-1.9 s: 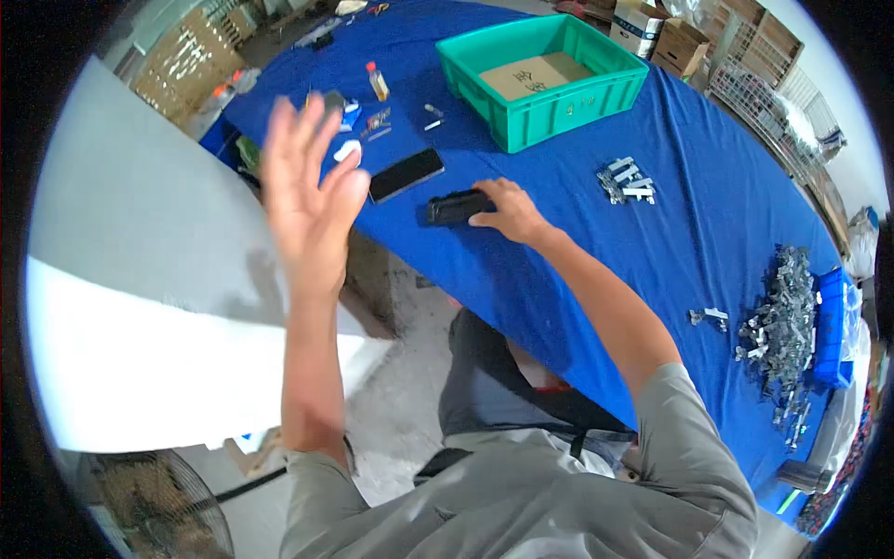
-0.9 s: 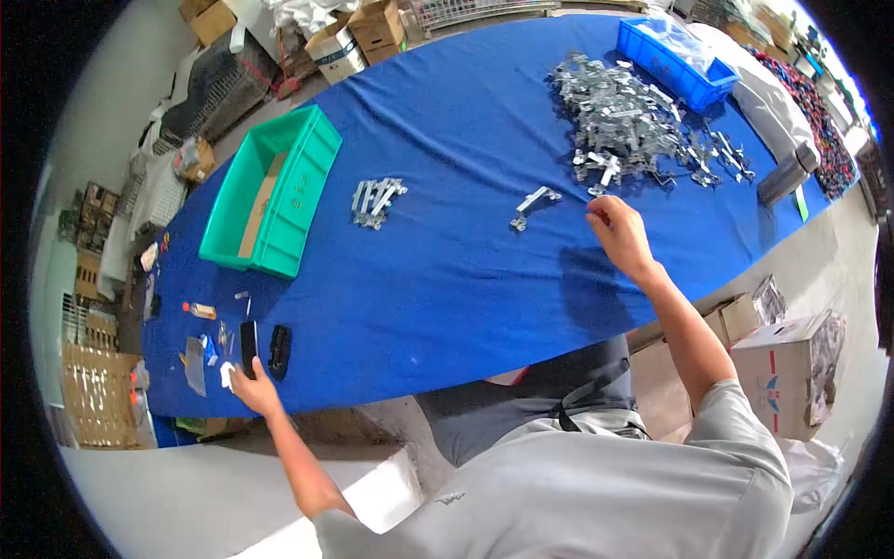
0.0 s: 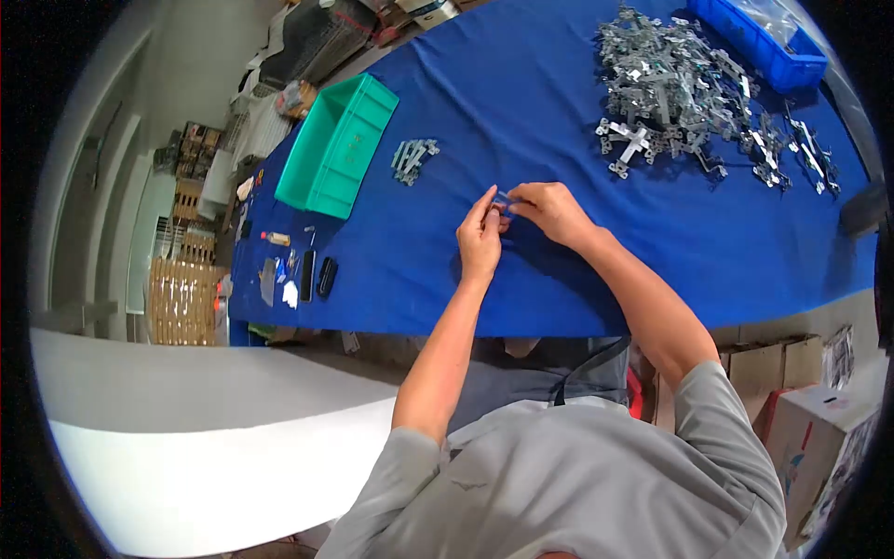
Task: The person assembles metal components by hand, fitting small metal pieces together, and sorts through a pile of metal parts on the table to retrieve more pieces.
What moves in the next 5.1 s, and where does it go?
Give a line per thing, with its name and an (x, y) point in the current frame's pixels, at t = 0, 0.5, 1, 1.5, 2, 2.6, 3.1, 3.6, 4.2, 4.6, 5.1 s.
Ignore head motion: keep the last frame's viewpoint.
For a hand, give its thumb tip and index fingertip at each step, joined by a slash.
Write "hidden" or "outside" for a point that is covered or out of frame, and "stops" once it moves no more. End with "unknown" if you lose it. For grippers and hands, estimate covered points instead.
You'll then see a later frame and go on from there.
small metal pin: hidden (514, 201) (512, 200) (510, 200) (497, 189) stops
right hand: (514, 205)/(513, 196) (522, 204)/(525, 199) (517, 202)/(521, 198) (515, 204)/(519, 202) (500, 192)/(509, 191) stops

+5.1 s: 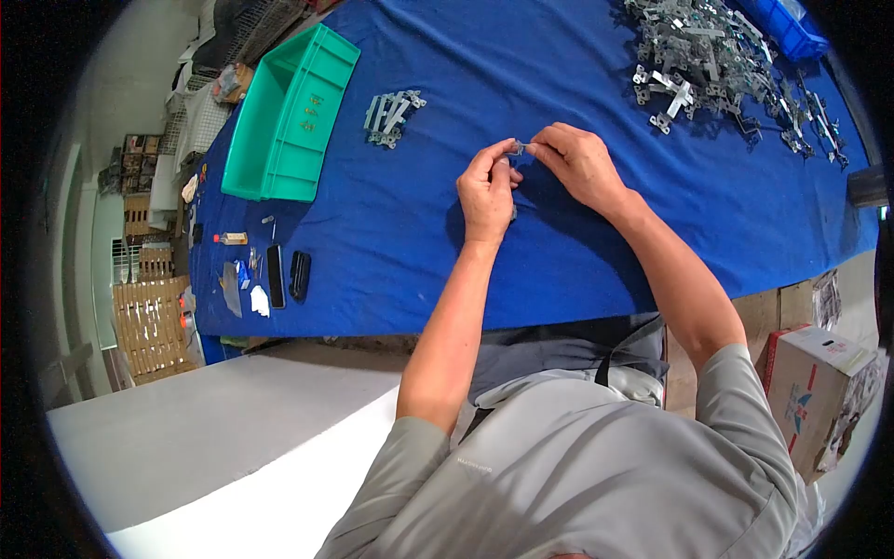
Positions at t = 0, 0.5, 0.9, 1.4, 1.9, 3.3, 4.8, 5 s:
right hand: (534, 148)/(538, 145) (529, 148)/(535, 147) (532, 156)/(528, 147) (534, 151)/(529, 144) (543, 129)/(540, 131) (538, 151)/(540, 143) stops

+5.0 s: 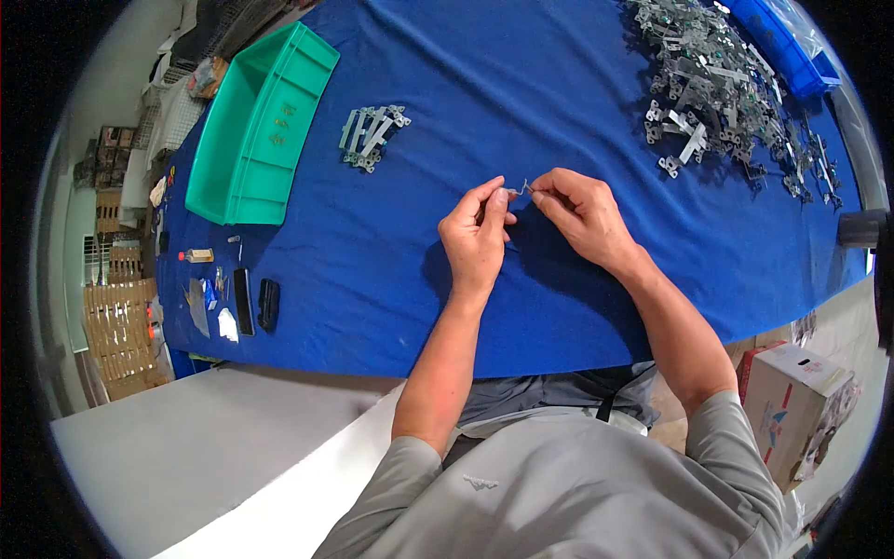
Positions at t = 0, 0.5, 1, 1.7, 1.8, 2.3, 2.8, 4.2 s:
small metal pin: (529, 187) (535, 177) (541, 167) (532, 184) (531, 185) (533, 187) hidden hidden
left hand: (501, 191)/(504, 178) (510, 194)/(507, 181) (503, 192)/(505, 181) (497, 188)/(498, 176) (499, 189)/(500, 177) (507, 192)/(504, 179) (518, 196)/(515, 180) (521, 202)/(520, 186)
right hand: (538, 196)/(538, 191) (541, 198)/(541, 190) (549, 180)/(549, 178) (543, 194)/(546, 194) stops

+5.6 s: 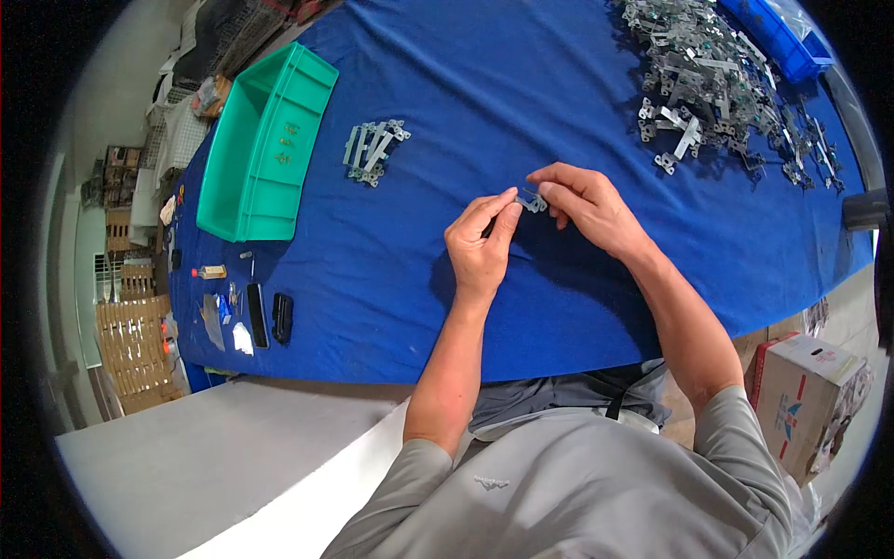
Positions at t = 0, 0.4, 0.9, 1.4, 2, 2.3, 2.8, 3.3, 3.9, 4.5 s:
flat metal bracket with bent ends: (531, 204) (542, 213) (508, 195) (526, 200) (536, 211) (533, 207) (510, 195) (531, 205) (508, 193) (528, 201)
small metal pin: hidden (534, 177) (527, 192) (532, 188) (543, 170) (548, 161) (529, 192) stops
left hand: (516, 206)/(514, 190) (524, 210)/(524, 197) (492, 196)/(500, 187) (510, 202)/(509, 186) (525, 210)/(523, 195) (514, 202)/(514, 190) (494, 195)/(500, 184) (519, 206)/(517, 190) (493, 196)/(500, 187) (513, 204)/(511, 189)
right hand: (542, 192)/(533, 188) (541, 184)/(542, 186) (538, 199)/(540, 200) (544, 193)/(540, 188) (544, 204)/(545, 208) (550, 172)/(545, 176) (537, 197)/(535, 200) (541, 195)/(533, 196) (538, 196)/(536, 202) (543, 192)/(534, 188)

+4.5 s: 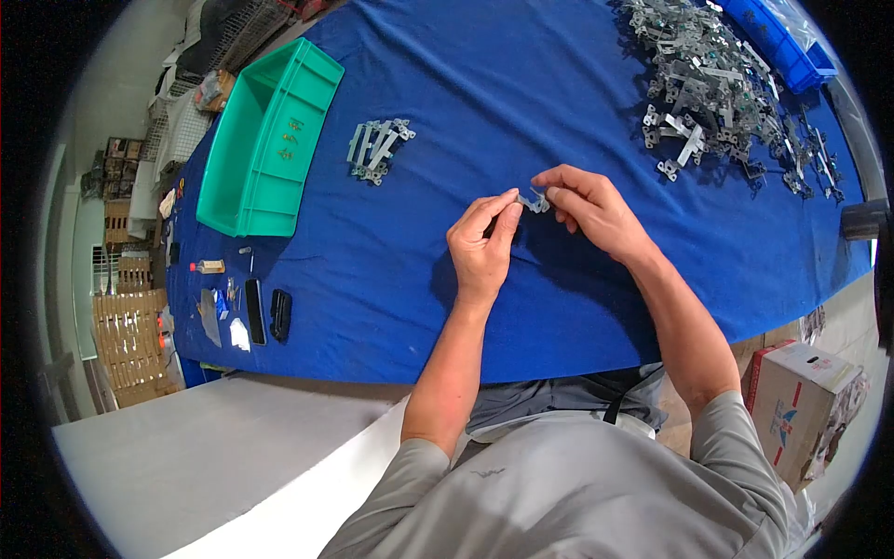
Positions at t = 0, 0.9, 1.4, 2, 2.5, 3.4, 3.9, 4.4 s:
flat metal bracket with bent ends: (532, 204) (516, 195) (532, 203) (532, 202) (526, 195) (499, 189) (514, 194) (521, 197)
left hand: (517, 206)/(516, 191) (500, 198)/(505, 189) (516, 203)/(514, 190) (514, 205)/(516, 190) (512, 206)/(512, 189) (493, 197)/(501, 186) (509, 199)/(504, 180) (515, 207)/(510, 181)
right hand: (548, 195)/(538, 191) (543, 199)/(542, 205) (547, 195)/(541, 191) (556, 174)/(554, 175) (546, 192)/(543, 187) (544, 195)/(542, 192) stops

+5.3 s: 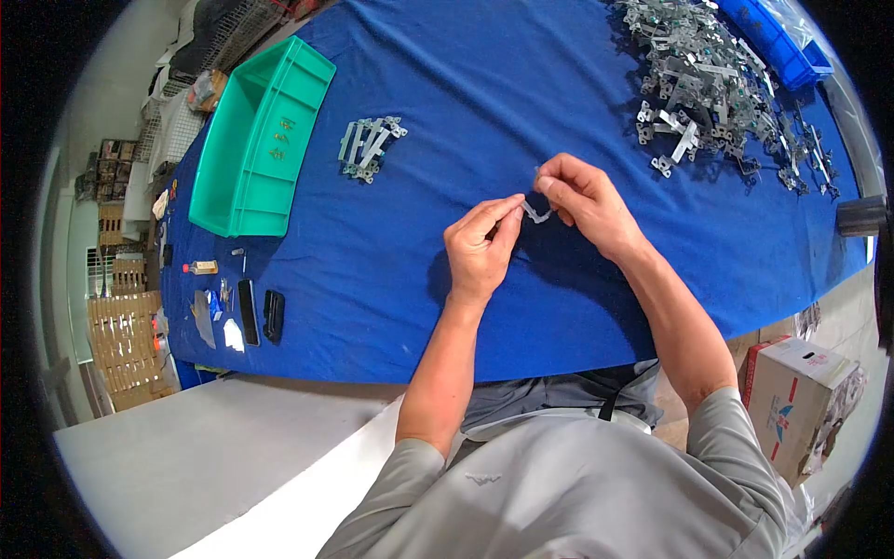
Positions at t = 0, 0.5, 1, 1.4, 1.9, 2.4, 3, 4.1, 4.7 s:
flat metal bracket with bent ends: (535, 215) (505, 194) (524, 204) (537, 214) (506, 194) (527, 204) (538, 215) (520, 201) (536, 210)
small metal pin: (538, 170) (527, 195) (528, 191) (533, 183) (526, 192) (530, 190) (542, 195) (532, 194) hidden
left hand: (513, 208)/(517, 194) (491, 197)/(493, 185) (505, 204)/(506, 189) (517, 209)/(519, 196) (489, 196)/(492, 184) (505, 203)/(507, 190) (516, 208)/(519, 198) (499, 200)/(500, 189) (515, 208)/(517, 195)
right hand: (540, 180)/(538, 190) (532, 201)/(530, 206) (537, 194)/(533, 198) (538, 192)/(536, 198) (534, 198)/(533, 203) (538, 194)/(529, 190) (543, 178)/(539, 186) (537, 198)/(535, 196) (538, 192)/(536, 198)

